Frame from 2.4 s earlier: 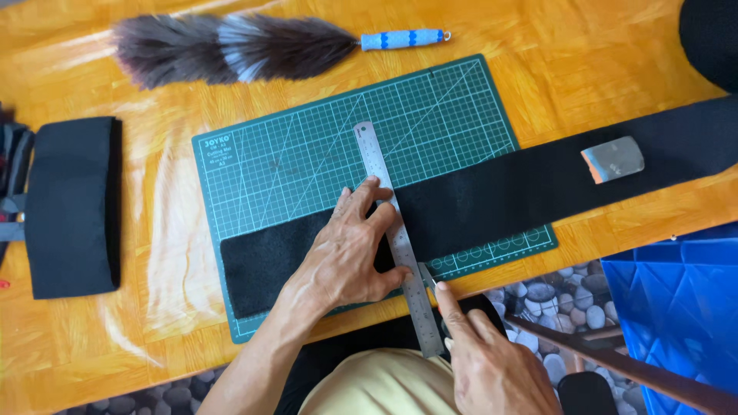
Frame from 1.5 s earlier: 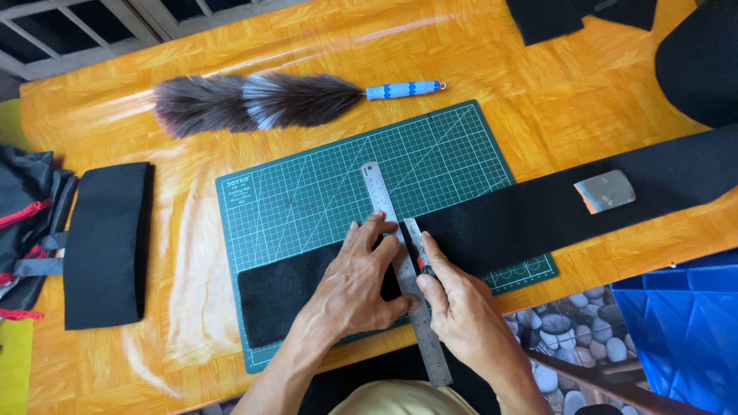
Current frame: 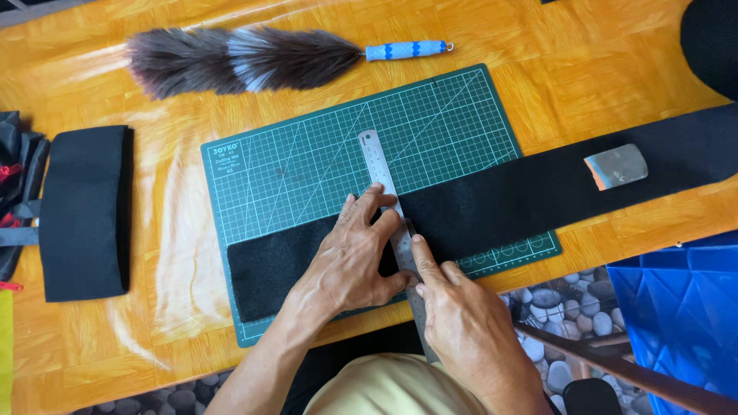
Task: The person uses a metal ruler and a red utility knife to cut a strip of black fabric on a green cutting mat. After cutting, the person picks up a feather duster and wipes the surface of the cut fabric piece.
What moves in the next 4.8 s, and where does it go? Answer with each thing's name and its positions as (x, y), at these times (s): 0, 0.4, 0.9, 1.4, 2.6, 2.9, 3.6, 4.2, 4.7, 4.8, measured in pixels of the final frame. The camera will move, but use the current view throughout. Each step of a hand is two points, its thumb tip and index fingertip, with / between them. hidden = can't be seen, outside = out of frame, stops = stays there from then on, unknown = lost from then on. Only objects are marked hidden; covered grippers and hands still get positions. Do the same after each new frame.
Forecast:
red utility knife: (413, 234) (416, 246) (422, 262) (428, 279) (414, 234) (408, 224) (407, 221) (414, 243) (418, 256) (419, 260)
right hand: (420, 291)/(415, 236) (426, 307)/(419, 251) (439, 328)/(425, 267) (438, 345)/(430, 287) (412, 262)/(416, 208) (408, 261)/(409, 207) (414, 278)/(412, 223) (420, 303)/(418, 246) (430, 321)/(422, 257) (431, 323)/(422, 263)

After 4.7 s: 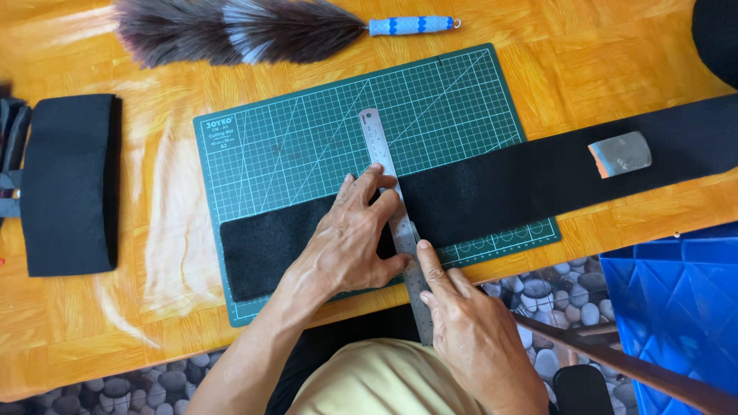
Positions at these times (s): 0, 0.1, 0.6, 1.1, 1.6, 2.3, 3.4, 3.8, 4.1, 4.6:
red utility knife: (417, 239) (419, 242) (423, 255) (430, 277) (475, 274) (458, 266) (457, 264) (458, 264) (458, 263) (455, 251)
left hand: (403, 264)/(398, 217) (404, 264)/(397, 218) (405, 264)/(398, 217) (409, 264)/(398, 216) (410, 263)/(405, 215) (414, 259)/(410, 204) stops
right hand: (428, 304)/(422, 239) (429, 306)/(422, 245) (430, 320)/(426, 259) (436, 342)/(435, 283) (433, 316)/(489, 245) (413, 309)/(471, 239) (408, 312)/(470, 239) (410, 309)/(469, 237) (412, 308)/(468, 236) (416, 288)/(460, 231)

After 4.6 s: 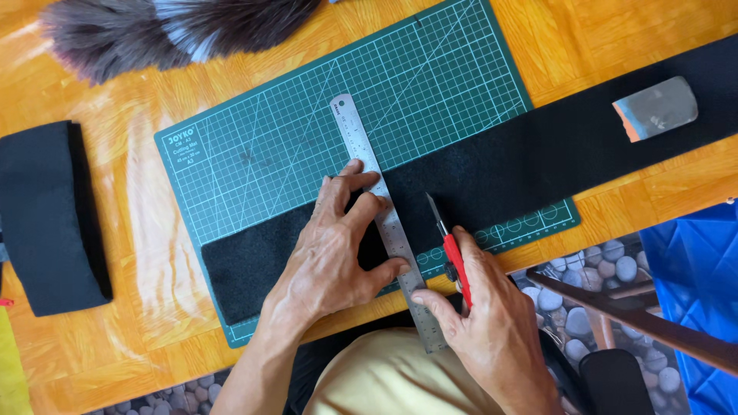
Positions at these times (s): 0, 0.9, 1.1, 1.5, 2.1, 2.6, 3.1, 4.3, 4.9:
left hand: (401, 267)/(388, 209) (404, 271)/(391, 213) (405, 272)/(393, 212) (406, 271)/(393, 212) (404, 273)/(391, 213) (403, 271)/(390, 214) (403, 272)/(390, 212) (402, 274)/(389, 233) (402, 276)/(393, 233)

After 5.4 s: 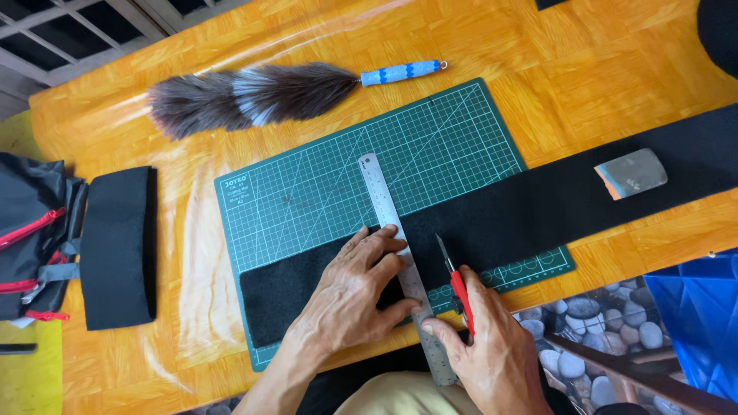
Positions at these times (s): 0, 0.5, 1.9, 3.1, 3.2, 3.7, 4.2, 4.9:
red utility knife: (458, 286) (528, 287) (471, 277) (449, 272) (451, 266) (416, 254) (407, 236) (421, 268)
right hand: (424, 326)/(465, 268) (511, 292)/(501, 276) (447, 300)/(464, 281) (442, 300)/(464, 246) (447, 295)/(454, 242) (418, 285)/(418, 230) (425, 298)/(414, 237) (444, 338)/(428, 273)

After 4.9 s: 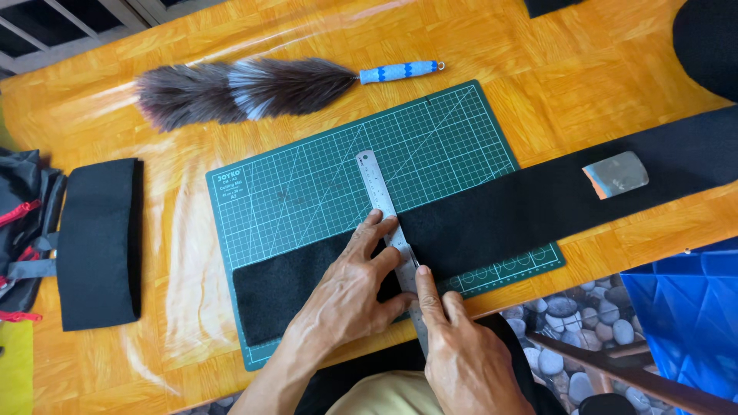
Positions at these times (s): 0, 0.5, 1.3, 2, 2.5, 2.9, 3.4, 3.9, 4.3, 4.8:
red utility knife: (417, 265) (415, 248) (403, 236) (407, 245) (411, 254) (415, 261) (419, 271) (475, 283) (483, 259) (501, 265)
left hand: (405, 301)/(403, 264) (408, 303)/(407, 256) (403, 297)/(402, 248) (405, 295)/(398, 258) (400, 299)/(395, 263) (402, 298)/(394, 268) (405, 298)/(400, 262) (411, 303)/(405, 261) stops
right hand: (440, 334)/(424, 271) (419, 281)/(418, 223) (420, 295)/(407, 239) (428, 308)/(411, 249) (432, 319)/(414, 260) (435, 329)/(417, 267) (440, 342)/(422, 277) (467, 312)/(485, 250) (482, 265)/(481, 222) (511, 267)/(493, 233)

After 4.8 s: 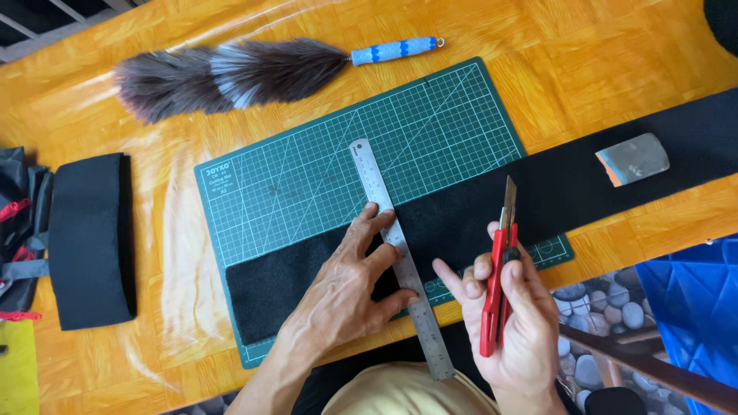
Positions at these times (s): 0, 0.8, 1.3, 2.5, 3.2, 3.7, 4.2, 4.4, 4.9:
red utility knife: (502, 263) (503, 251) (484, 273) (433, 224) (483, 282) (459, 280) stops
right hand: (513, 266)/(494, 228) (516, 255)/(502, 215) (476, 296)/(490, 244) (423, 249)/(434, 202) (448, 317)/(490, 251) (427, 316)/(463, 251) stops

